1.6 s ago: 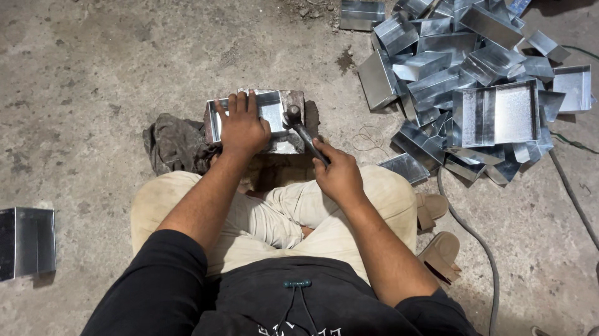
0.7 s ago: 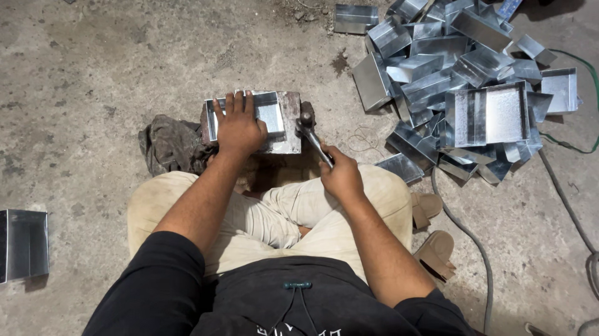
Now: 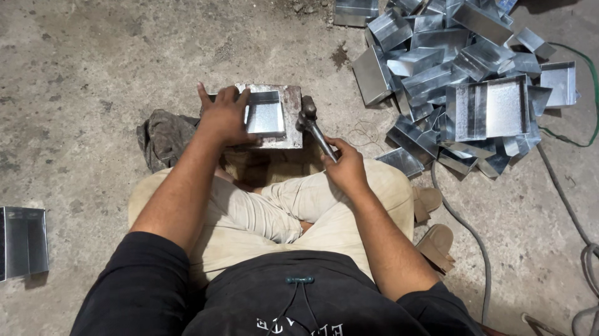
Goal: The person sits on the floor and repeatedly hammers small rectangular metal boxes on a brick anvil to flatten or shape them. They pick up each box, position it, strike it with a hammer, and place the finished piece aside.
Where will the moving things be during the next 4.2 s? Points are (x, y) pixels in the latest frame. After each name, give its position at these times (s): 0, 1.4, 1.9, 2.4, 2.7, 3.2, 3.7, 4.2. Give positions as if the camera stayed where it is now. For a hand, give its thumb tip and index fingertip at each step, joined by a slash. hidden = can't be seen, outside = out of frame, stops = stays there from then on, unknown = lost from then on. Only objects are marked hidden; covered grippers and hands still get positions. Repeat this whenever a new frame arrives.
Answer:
ball-peen hammer: (317, 133) (330, 121) (310, 127) (296, 124) (326, 126) (324, 131) stops
rectangular sheet-metal box: (247, 114) (248, 113) (244, 118) (248, 127) (249, 123) (241, 129) (228, 101) (249, 111)
left hand: (259, 144)/(246, 92) (267, 117)/(236, 86) (258, 119)/(238, 89) (255, 138)/(256, 98) (261, 132)/(246, 96) (228, 125)/(219, 94) (226, 100)/(228, 93) (242, 106)/(243, 104)
right hand: (324, 159)/(326, 140) (332, 147)/(337, 125) (316, 148)/(317, 130) (305, 140)/(305, 123) (321, 143)/(329, 127) (317, 139)/(325, 130) stops

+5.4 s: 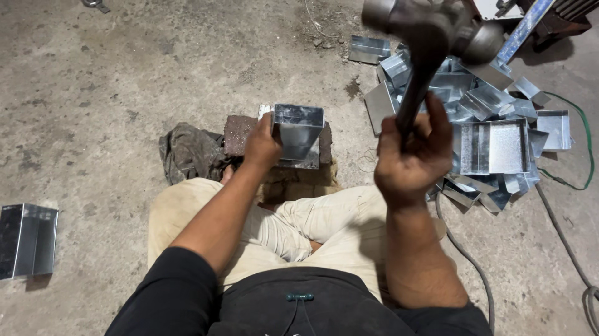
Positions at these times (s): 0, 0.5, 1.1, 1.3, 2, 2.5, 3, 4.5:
ball-peen hammer: (419, 75) (385, 112) (328, 148) (337, 153) (320, 138) (383, 130) (335, 152) (346, 149)
rectangular sheet-metal box: (298, 131) (265, 135) (261, 140) (263, 145) (259, 148) (261, 139) (262, 138) (272, 139)
left hand: (277, 133)/(273, 115) (272, 129)/(281, 126) (267, 135)/(278, 129) (269, 131)/(272, 113) (275, 143)/(261, 116) (277, 136)/(263, 113) (282, 161)/(264, 114) (284, 165)/(265, 118)
right hand: (386, 123)/(427, 95) (368, 143)/(381, 135) (329, 162)/(332, 141) (335, 168)/(341, 147) (318, 150)/(325, 131) (366, 157)/(383, 145) (335, 169)/(340, 150) (343, 164)/(350, 145)

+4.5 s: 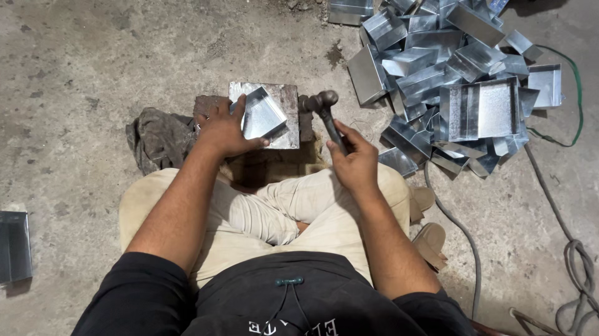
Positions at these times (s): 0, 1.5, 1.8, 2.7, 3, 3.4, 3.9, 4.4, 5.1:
ball-peen hammer: (330, 126) (308, 104) (295, 107) (331, 150) (331, 147) (330, 149) (332, 150) (340, 150) (275, 66)
rectangular sheet-metal box: (251, 119) (249, 124) (248, 122) (254, 104) (249, 105) (254, 105) (256, 104) (258, 107) (272, 108)
left hand: (266, 147)/(241, 95) (261, 136)/(247, 97) (260, 135)/(245, 94) (245, 106)/(229, 81) (241, 106)/(230, 82) (245, 105)/(233, 81) (247, 105)/(234, 80) (251, 110)/(242, 107) (259, 113)/(250, 93)
right hand: (328, 143)/(334, 122) (302, 124)/(307, 118) (295, 126)/(301, 106) (325, 144)/(331, 137) (324, 145)/(330, 137) (322, 148)/(329, 139) (322, 149)/(330, 141) (330, 148)/(342, 141) (285, 95)/(281, 73)

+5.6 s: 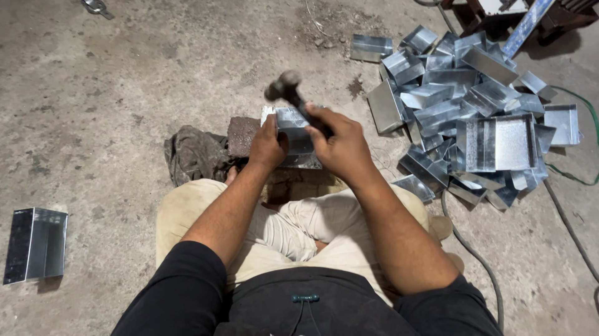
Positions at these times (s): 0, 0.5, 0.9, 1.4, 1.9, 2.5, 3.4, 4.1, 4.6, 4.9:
ball-peen hammer: (301, 107) (364, 168) (357, 170) (357, 169) (425, 85) (340, 61) (351, 123) (347, 150) (323, 157) (337, 155)
rectangular sheet-metal box: (295, 133) (293, 156) (277, 139) (280, 126) (299, 130) (304, 132) (259, 129) (273, 136) (267, 133) (268, 133)
left hand: (283, 135)/(276, 116) (285, 140)/(282, 128) (263, 136)/(239, 112) (256, 125)/(255, 105) (280, 132)/(275, 115) (285, 134)/(280, 116) (275, 126)/(282, 119) (282, 137)/(274, 115) (282, 133)/(271, 110) (286, 132)/(264, 108)
right hand: (305, 127)/(305, 103) (361, 165)/(365, 158) (352, 162)/(359, 160) (351, 163)/(359, 160) (406, 114)/(430, 90) (337, 99)/(345, 76) (345, 139)/(356, 118) (341, 163)/(349, 145) (326, 168)/(327, 149) (332, 166)/(340, 151)

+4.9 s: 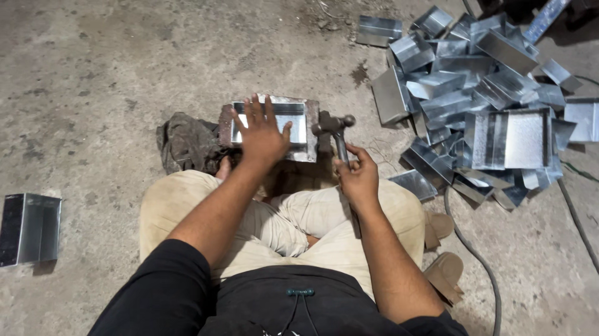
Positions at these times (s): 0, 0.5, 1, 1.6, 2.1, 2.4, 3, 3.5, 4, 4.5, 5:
ball-peen hammer: (341, 147) (347, 164) (343, 121) (343, 141) (340, 127) (343, 119) (343, 145) (342, 123) (336, 148) (361, 122) (289, 85)
rectangular sheet-metal box: (269, 122) (265, 133) (268, 133) (268, 131) (267, 134) (270, 131) (271, 127) (262, 120) (271, 144) (293, 126) (295, 127)
left hand: (288, 122)/(265, 96) (282, 135)/(251, 103) (286, 162)/(268, 106) (281, 159)/(269, 107) (275, 164)/(276, 110) (285, 162)/(276, 106) (285, 153)/(274, 100) (277, 147)/(266, 93) (268, 132)/(253, 112) (271, 121)/(267, 104) (275, 124)/(268, 104)
right hand: (336, 160)/(344, 143) (342, 159)/(350, 151) (337, 143)/(343, 131) (336, 139)/(344, 129) (333, 139)/(341, 122) (332, 136)/(337, 127) (337, 143)/(344, 134) (338, 145)/(343, 128) (335, 160)/(340, 145) (359, 141)/(369, 116) (305, 112)/(298, 85)

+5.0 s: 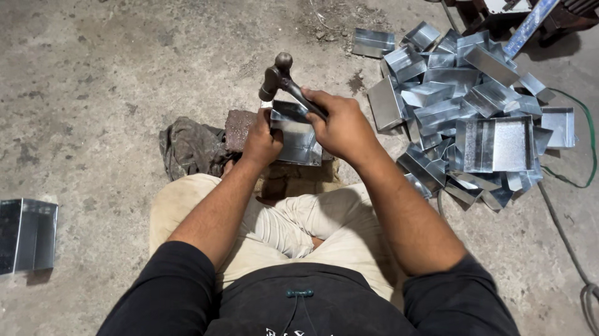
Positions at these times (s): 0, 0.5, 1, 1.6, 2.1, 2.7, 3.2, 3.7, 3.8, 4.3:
ball-peen hammer: (296, 92) (337, 158) (319, 160) (324, 126) (333, 152) (342, 154) (340, 154) (332, 138) (319, 146) (325, 145)
rectangular sheet-metal box: (296, 133) (286, 132) (275, 131) (259, 154) (259, 153) (276, 129) (268, 128) (261, 127) (260, 127) (266, 133)
left hand: (277, 131)/(271, 111) (266, 129)/(248, 93) (258, 127)/(246, 98) (252, 138)/(254, 128) (248, 138)/(251, 130) (260, 141)/(263, 103) (278, 148)/(270, 103) (280, 156)/(265, 102) (280, 157)/(265, 103) (283, 146)/(275, 108)
right hand: (310, 118)/(304, 93) (332, 164)/(338, 151) (319, 171)/(324, 159) (328, 148)/(332, 128) (335, 168)/(339, 151) (337, 165)/(345, 152) (336, 168)/(342, 155) (334, 160)/(338, 144) (327, 164)/(326, 145) (330, 164)/(333, 147)

